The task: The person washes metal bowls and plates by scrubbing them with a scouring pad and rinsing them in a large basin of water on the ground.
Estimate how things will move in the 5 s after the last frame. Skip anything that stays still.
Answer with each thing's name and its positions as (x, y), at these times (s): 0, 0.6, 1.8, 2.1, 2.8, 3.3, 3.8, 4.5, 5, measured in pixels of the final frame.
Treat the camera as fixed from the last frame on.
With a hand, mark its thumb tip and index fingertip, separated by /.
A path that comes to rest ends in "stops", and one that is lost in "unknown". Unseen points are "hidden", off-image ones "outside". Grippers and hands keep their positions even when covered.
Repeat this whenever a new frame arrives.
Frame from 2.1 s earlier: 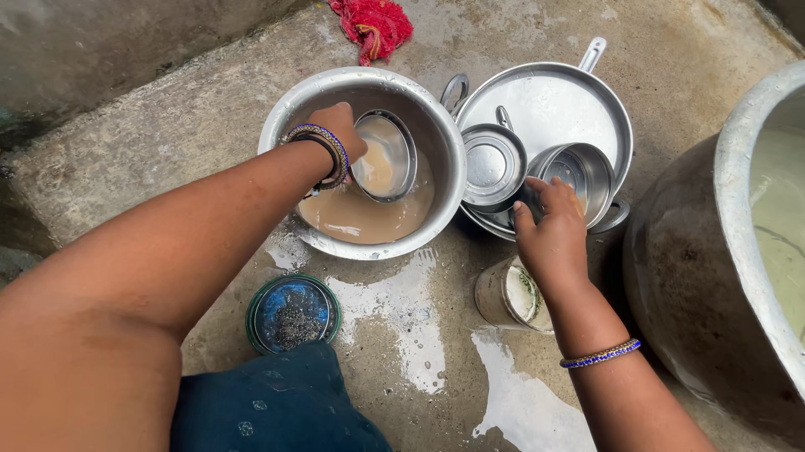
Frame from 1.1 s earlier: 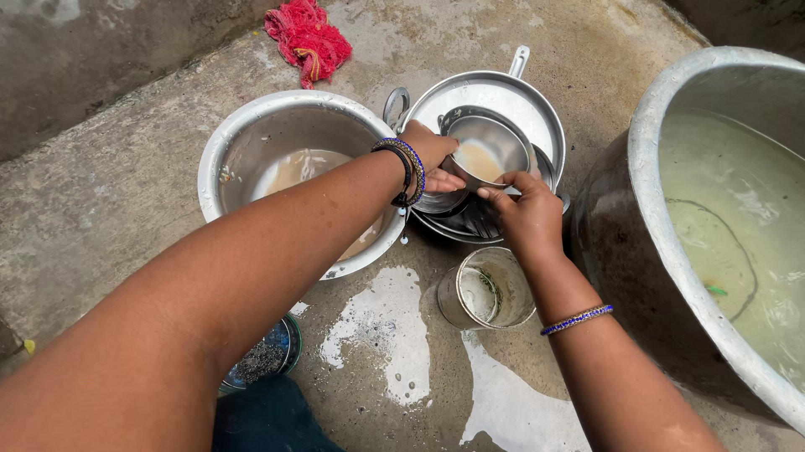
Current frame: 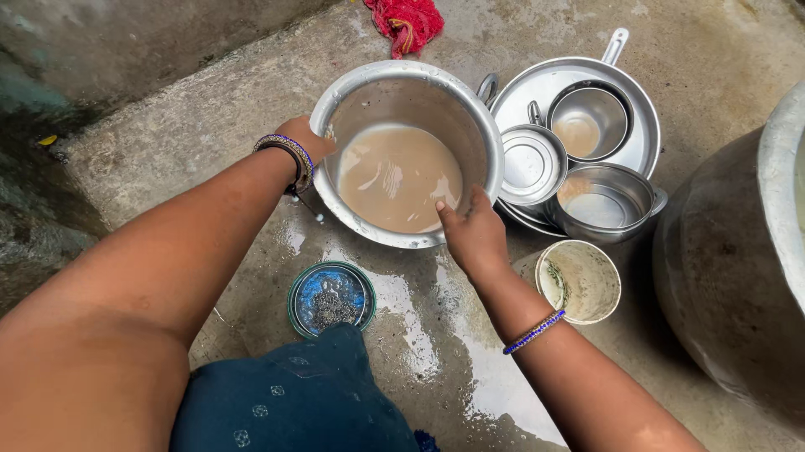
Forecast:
large steel pot: (405, 156) (418, 170) outside outside outside outside outside outside (616, 440)
left hand: (338, 151)/(320, 145) (333, 143)/(329, 132) outside outside outside outside outside (581, 302)/(520, 258) (538, 279)/(526, 228)
right hand: (442, 204)/(479, 187) (496, 209)/(505, 204) outside outside outside outside outside outside outside

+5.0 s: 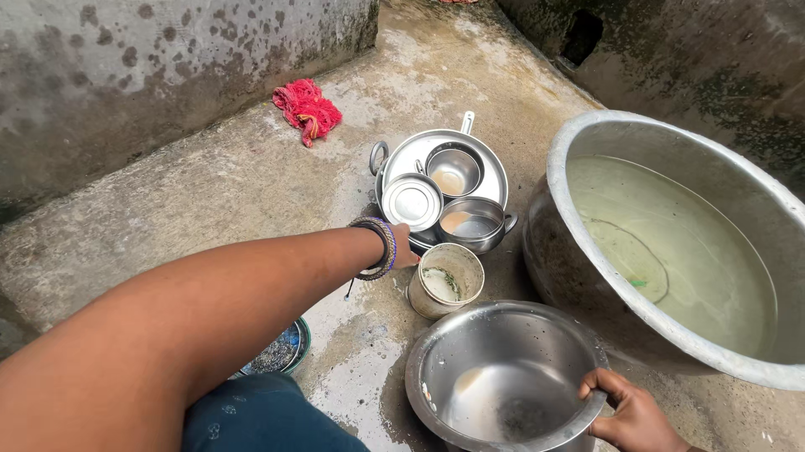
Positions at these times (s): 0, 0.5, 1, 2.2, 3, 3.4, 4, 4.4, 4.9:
large steel pot: (506, 377) (504, 390) (463, 327) (467, 301) (467, 301) (467, 301) (467, 301) (467, 301) (468, 324)
white plastic tub: (447, 279) (440, 277) (320, 223) (304, 217) stops
round blue-green soap dish: (282, 348) (282, 348) (282, 348) (280, 339) (275, 334) (276, 327) (239, 299) (238, 284) (238, 284)
steel wool scouring pad: (274, 355) (274, 355) (274, 355) (260, 335) (268, 338) (252, 328) (244, 287) (361, 286) (460, 330)
left hand: (418, 264)/(405, 233) (411, 297)/(407, 285) (304, 242)/(298, 236) (259, 327)/(262, 321) (255, 322)/(259, 318) (253, 315)/(255, 312) (210, 286)/(211, 283) (326, 255)/(318, 260) (419, 290)/(410, 280)
right hand: (575, 421)/(584, 395) (583, 426)/(583, 388) (532, 336)/(527, 318) (265, 372)/(252, 347) (289, 347)/(288, 343) (263, 337)/(259, 323) (253, 285)/(253, 275) (388, 273)/(367, 280) (476, 319)/(460, 318)

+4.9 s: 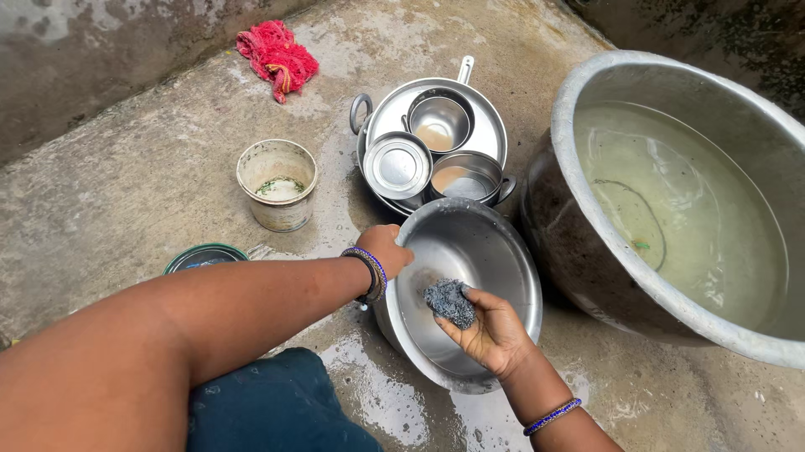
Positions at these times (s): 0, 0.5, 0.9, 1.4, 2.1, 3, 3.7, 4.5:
large steel pot: (460, 291) (482, 292) (485, 302) (469, 297) (463, 295) (482, 299) (455, 287) (446, 298)
steel wool scouring pad: (449, 303) (454, 314) (456, 322) hidden hidden hidden (392, 328) (504, 307)
left hand: (406, 257)/(397, 247) (465, 253)/(492, 222) (475, 258)/(498, 230) (453, 250)/(469, 233) (432, 245)/(454, 225) (458, 253)/(491, 225) (415, 229)/(436, 209) (410, 232)/(429, 214)
right hand: (468, 290)/(451, 288) (419, 308)/(401, 304) (456, 337)/(449, 318) (490, 346)/(485, 323) (484, 361)/(483, 341) (405, 310)/(417, 296) (403, 335)/(396, 331) (504, 322)/(516, 294)

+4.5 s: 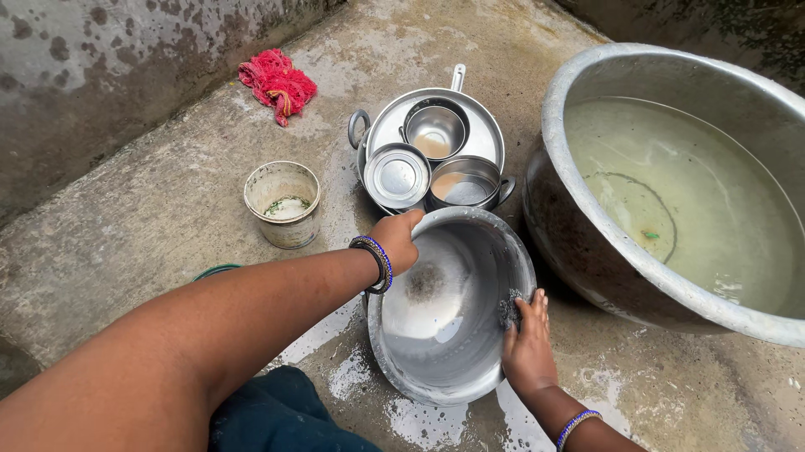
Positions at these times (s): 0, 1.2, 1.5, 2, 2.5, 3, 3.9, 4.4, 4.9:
large steel pot: (450, 305) (457, 312) (453, 313) (442, 304) (461, 292) (459, 295) (459, 298) (463, 298) (468, 298)
steel wool scouring pad: (509, 309) (504, 222) (505, 234) (480, 223) (444, 346) (466, 321) (395, 341) (469, 284) (456, 252)
left hand: (407, 243)/(424, 225) (419, 257)/(431, 236) (412, 264)/(425, 244) (424, 242)/(428, 221) (417, 250)/(429, 225) (411, 259)/(420, 234) (408, 258)/(420, 231) (412, 262)/(426, 231) (416, 266)/(429, 231)
right hand: (510, 325)/(519, 295) (499, 225)/(515, 205) (503, 240)/(516, 222) (493, 226)/(501, 215) (447, 341)/(452, 342) (466, 340)/(463, 316) (399, 360)/(391, 342) (464, 331)/(464, 285) (457, 285)/(465, 241)

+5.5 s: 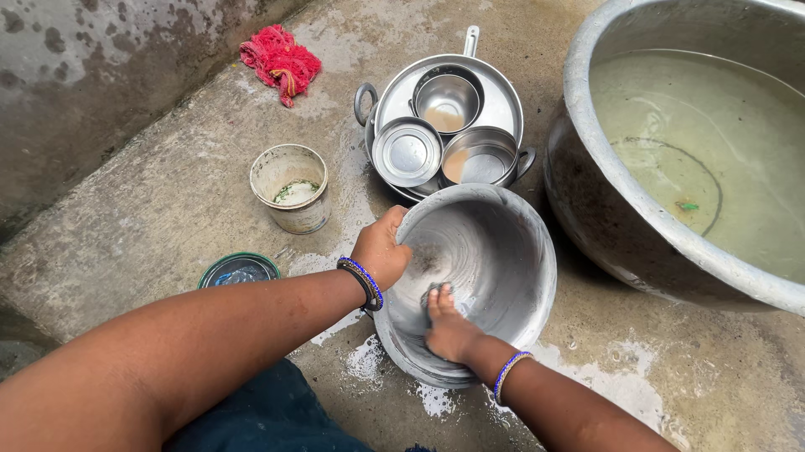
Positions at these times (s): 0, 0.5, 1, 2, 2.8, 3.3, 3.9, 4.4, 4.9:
large steel pot: (467, 284) (469, 289) (459, 283) (454, 292) (476, 301) stops
steel wool scouring pad: (433, 299) (448, 309) (400, 335) (521, 218) (470, 274) (445, 302) hidden hidden hidden
left hand: (404, 246)/(412, 216) (409, 251)/(424, 214) (414, 234)/(410, 215) (402, 248)/(409, 220) (429, 261)/(450, 226) (423, 266)/(446, 229) (422, 261)/(434, 224) (414, 262)/(428, 224) (423, 264)/(442, 226)
right hand: (431, 328)/(433, 286) (433, 322)/(449, 298) (405, 339)/(394, 324) (513, 245)/(524, 197) (390, 338)/(393, 311) (432, 334)/(444, 300) (388, 307)/(387, 299) (391, 303)/(392, 295) (396, 312)/(396, 309)

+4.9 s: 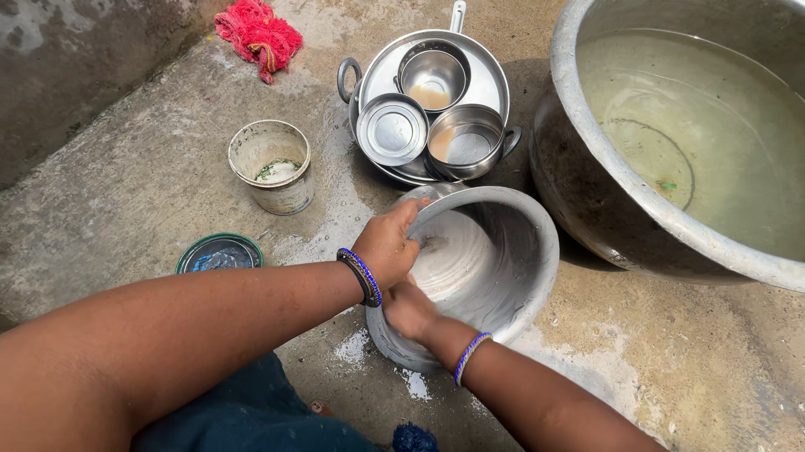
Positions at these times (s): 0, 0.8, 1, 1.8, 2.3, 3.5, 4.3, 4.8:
large steel pot: (463, 276) (450, 266) (447, 264) (464, 266) (459, 259) (438, 259) (426, 252) (425, 248)
steel wool scouring pad: hidden (389, 305) (442, 329) (490, 237) (566, 172) (472, 184) (503, 261) (512, 247)
left hand: (411, 241)/(430, 201) (404, 219)/(399, 203) (387, 227)/(393, 200) (452, 235)/(421, 240) (459, 185)/(420, 208) (430, 176)/(398, 222) (386, 170)/(373, 218) (375, 178)/(357, 204)
right hand: (384, 291)/(383, 288) (398, 318)/(390, 302) (441, 331)/(438, 319) (485, 249)/(479, 226) (548, 170)/(551, 146) (483, 185)/(491, 165) (505, 259)/(509, 209) (513, 240)/(519, 209)

